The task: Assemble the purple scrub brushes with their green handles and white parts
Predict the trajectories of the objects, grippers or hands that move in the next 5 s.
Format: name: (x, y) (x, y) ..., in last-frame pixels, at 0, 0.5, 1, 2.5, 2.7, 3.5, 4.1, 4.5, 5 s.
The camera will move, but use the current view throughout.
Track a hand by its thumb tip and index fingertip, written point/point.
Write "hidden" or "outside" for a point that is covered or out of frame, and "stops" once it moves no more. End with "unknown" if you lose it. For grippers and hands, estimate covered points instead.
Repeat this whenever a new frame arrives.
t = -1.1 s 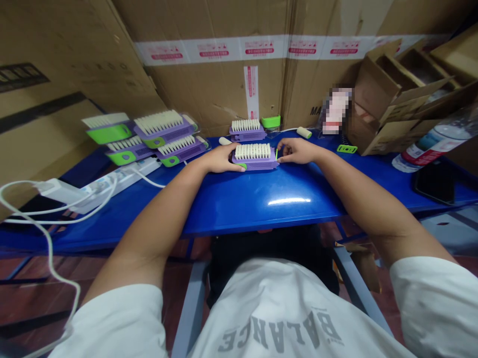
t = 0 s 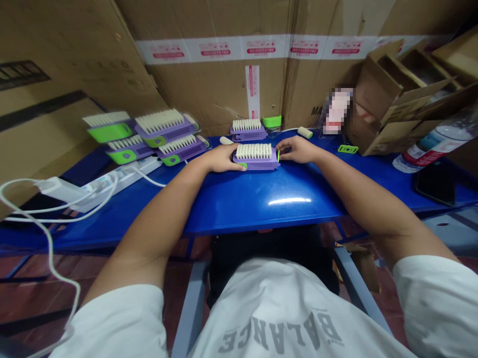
right hand: (277, 162)/(274, 154) (278, 163)/(276, 152) (277, 162)/(277, 151) (276, 163)/(277, 161) (276, 163)/(276, 162) (276, 164)/(274, 163) (276, 165)/(273, 160) (277, 164)/(277, 162) (295, 143)/(301, 127)

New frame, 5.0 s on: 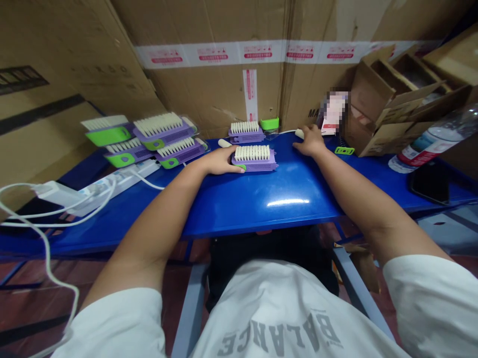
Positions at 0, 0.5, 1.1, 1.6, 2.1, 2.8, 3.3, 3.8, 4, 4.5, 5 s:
small white roller with green end: (300, 134) (291, 139) (290, 154) (283, 158) (282, 159) (280, 159) stops
right hand: (292, 144)/(298, 129) (290, 145)/(290, 136) (283, 157)/(281, 153) (279, 171)/(278, 160) (278, 168)/(277, 160) (277, 172)/(273, 160) (275, 170)/(271, 158) (276, 169)/(273, 160) (275, 169)/(274, 161) (276, 170)/(272, 160) (280, 171)/(272, 157)

